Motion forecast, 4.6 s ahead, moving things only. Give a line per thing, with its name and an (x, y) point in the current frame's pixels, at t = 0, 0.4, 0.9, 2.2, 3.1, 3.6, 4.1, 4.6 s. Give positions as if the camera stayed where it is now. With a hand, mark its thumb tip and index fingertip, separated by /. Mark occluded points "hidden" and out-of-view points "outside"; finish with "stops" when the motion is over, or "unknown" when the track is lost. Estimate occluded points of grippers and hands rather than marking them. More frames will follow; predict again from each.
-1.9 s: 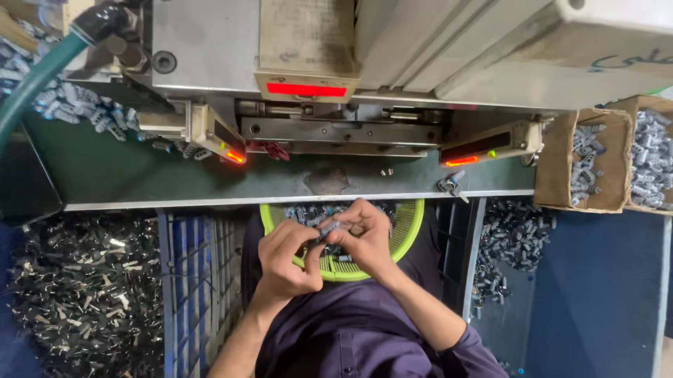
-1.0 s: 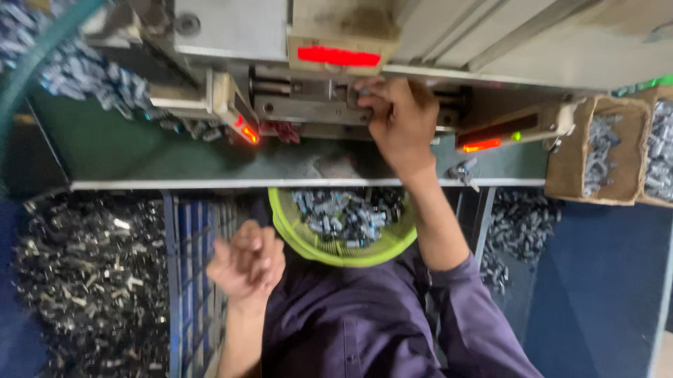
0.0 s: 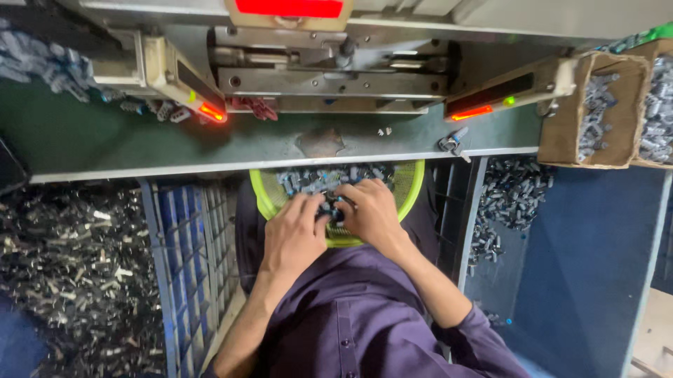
small grey plastic part with blue tip: hidden (338, 205) (331, 222) (345, 68) hidden hidden hidden hidden
small grey plastic part with blue tip: hidden hidden hidden (321, 217) (348, 69) (341, 61) hidden hidden
left hand: (327, 216)/(320, 199) (323, 221)/(323, 212) (321, 231)/(318, 225) (311, 220)/(300, 208) (279, 250)/(292, 238) (256, 227)/(260, 222) (283, 215)/(285, 213) (332, 224)/(324, 207)
right hand: (340, 208)/(341, 197) (344, 206)/(345, 194) (332, 224)/(343, 208) (325, 218)/(323, 207) (369, 92)/(364, 78) (350, 176)/(335, 175) (309, 194)/(304, 187) (337, 215)/(340, 206)

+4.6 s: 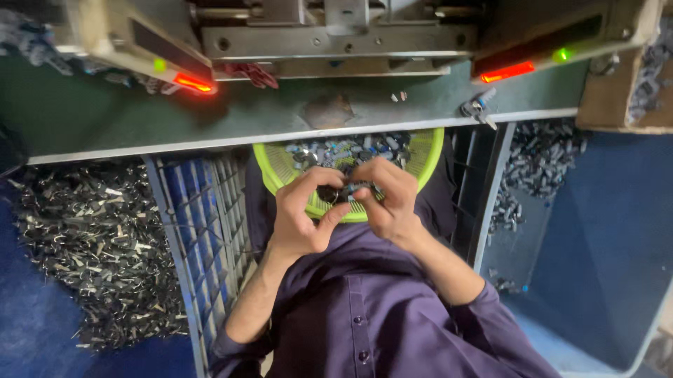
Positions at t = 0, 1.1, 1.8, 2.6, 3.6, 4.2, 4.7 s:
small grey plastic part with blue tip: (357, 190) outside hidden hidden hidden hidden hidden
small grey plastic part with blue tip: hidden (381, 148) (339, 10) (350, 18) hidden hidden hidden
small grey plastic part with blue tip: hidden hidden hidden (346, 190) (335, 172) (346, 19) hidden
left hand: (347, 199)/(338, 180) (327, 194)/(327, 203) (335, 198)/(335, 198) (328, 202)/(324, 195) (302, 218)/(303, 217) (239, 208)/(230, 205) (321, 165)/(329, 159)
right hand: (352, 188)/(355, 178) (382, 147)/(401, 140) (362, 18)/(361, 2) (333, 191)/(329, 173) (338, 171)/(353, 163) (377, 21)/(377, 15) unknown

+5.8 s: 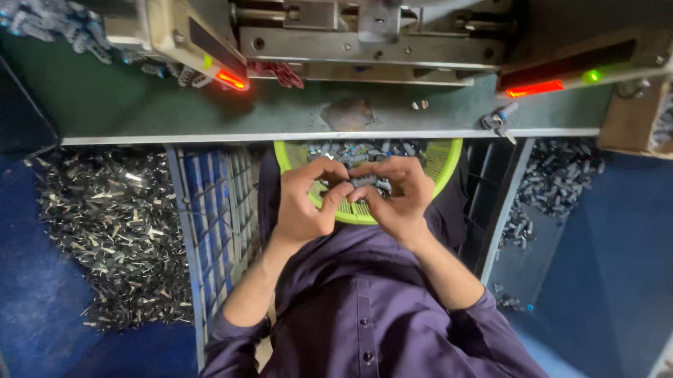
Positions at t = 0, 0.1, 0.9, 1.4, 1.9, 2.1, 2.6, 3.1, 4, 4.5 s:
small grey plastic part with blue tip: (363, 182) (368, 173) (385, 18) (385, 18) hidden hidden hidden hidden hidden hidden
small grey plastic part with blue tip: hidden hidden hidden (336, 181) (345, 178) (349, 175) (377, 37) hidden hidden hidden
small grey plastic part with blue tip: hidden hidden hidden hidden hidden hidden hidden hidden (377, 182) (383, 167)
left hand: (345, 185)/(341, 178) (344, 188)/(338, 182) (316, 188)/(322, 191) (337, 183)/(331, 173) (331, 192)/(327, 182) (307, 201)/(311, 189) (300, 212)/(313, 205) (355, 168)/(352, 164) (361, 185)/(365, 182) (349, 204)/(357, 199)
right hand: (358, 184)/(378, 164) (367, 173)/(393, 159) (408, 47)/(392, 43) (352, 182)/(351, 176) (349, 186)/(362, 170) (355, 175)/(363, 165) (419, 55)/(420, 57) unknown

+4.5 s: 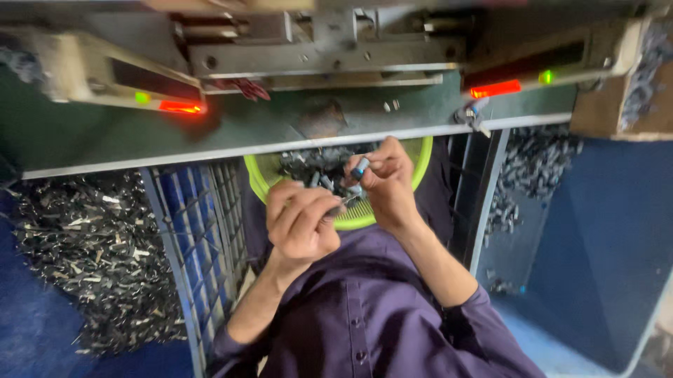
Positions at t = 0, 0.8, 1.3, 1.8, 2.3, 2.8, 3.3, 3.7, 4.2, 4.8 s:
small grey plastic part with blue tip: (360, 168) (342, 28) (342, 28) hidden hidden hidden hidden hidden hidden hidden
small grey plastic part with blue tip: hidden hidden (334, 185) (352, 172) (342, 19) (336, 27) hidden hidden hidden hidden
small grey plastic part with blue tip: hidden hidden hidden hidden hidden hidden hidden (368, 179) (371, 171) (341, 198)
left hand: (327, 209)/(333, 204) (300, 212)/(302, 215) (322, 191)/(317, 179) (131, 288)/(110, 285) (320, 187)/(316, 177) (356, 174)/(354, 163) (379, 184)/(381, 176) (338, 183)/(326, 172) (327, 181)/(322, 174) (337, 197)/(337, 193)
right hand: (363, 169)/(376, 158) (370, 99)/(357, 94) (343, 183)/(351, 178) (357, 177)/(369, 162) (366, 15)/(346, 2) (419, 141)/(421, 143) (438, 159)/(438, 162) (356, 178)/(364, 164) (366, 167)/(387, 162) (346, 200)/(359, 186)

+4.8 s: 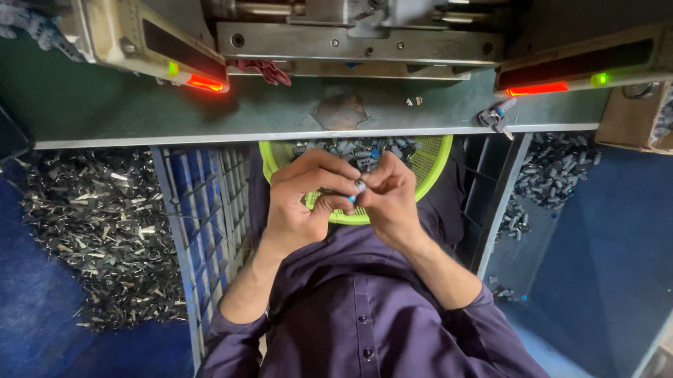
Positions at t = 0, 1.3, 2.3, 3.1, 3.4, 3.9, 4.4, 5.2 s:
small grey plastic part with blue tip: (355, 192) (429, 160) (373, 21) hidden hidden hidden hidden hidden
small grey plastic part with blue tip: hidden hidden hidden (346, 185) (334, 192) (404, 146) (380, 146) (366, 21)
small grey plastic part with blue tip: hidden hidden hidden hidden hidden hidden (324, 120) (336, 176)
left hand: (352, 191)/(354, 187) (372, 167)/(379, 141) (353, 187)/(360, 182) (331, 190)/(325, 178) (321, 195)/(316, 182) (333, 191)/(324, 200) (308, 129)/(309, 115) (323, 180)/(327, 173)
right hand: (360, 194)/(373, 181) (425, 167)/(429, 147) (405, 44)/(378, 22) (350, 184)/(360, 177) (339, 186)/(360, 190) (398, 154)/(411, 139) (376, 150)/(396, 137) (386, 26)/(376, 5)

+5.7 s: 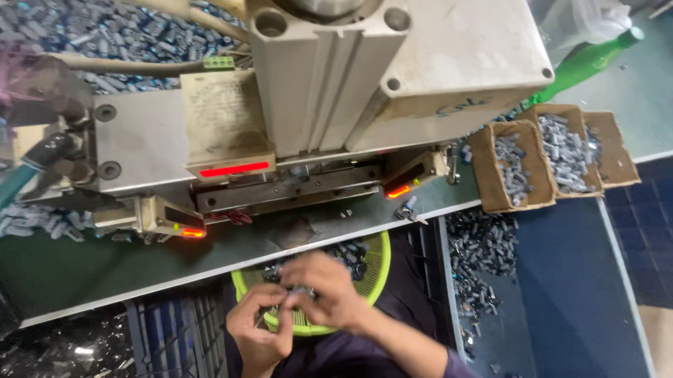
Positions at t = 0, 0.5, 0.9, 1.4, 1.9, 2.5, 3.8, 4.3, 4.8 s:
small grey plastic part with blue tip: (300, 294) (311, 283) (332, 241) (309, 160) (307, 158) hidden hidden hidden hidden
small grey plastic part with blue tip: hidden hidden hidden hidden hidden (321, 279) (300, 158) (302, 163) hidden
small grey plastic part with blue tip: hidden hidden hidden hidden hidden hidden hidden (306, 288) (321, 274)
left hand: (286, 304)/(280, 299) (301, 297)/(295, 289) (214, 376)/(245, 364) (291, 307)/(295, 302) (287, 285)/(286, 283) (307, 287)/(301, 273) (294, 290)/(305, 293) (290, 303)/(287, 296) (306, 292)/(302, 286)
right hand: (290, 296)/(289, 285) (305, 287)/(310, 274) (329, 241)/(343, 233) (316, 182)/(310, 176) (337, 266)/(331, 259) (323, 282)/(323, 272) (308, 156)/(307, 153) (309, 286)/(308, 275) (326, 272)/(338, 261)

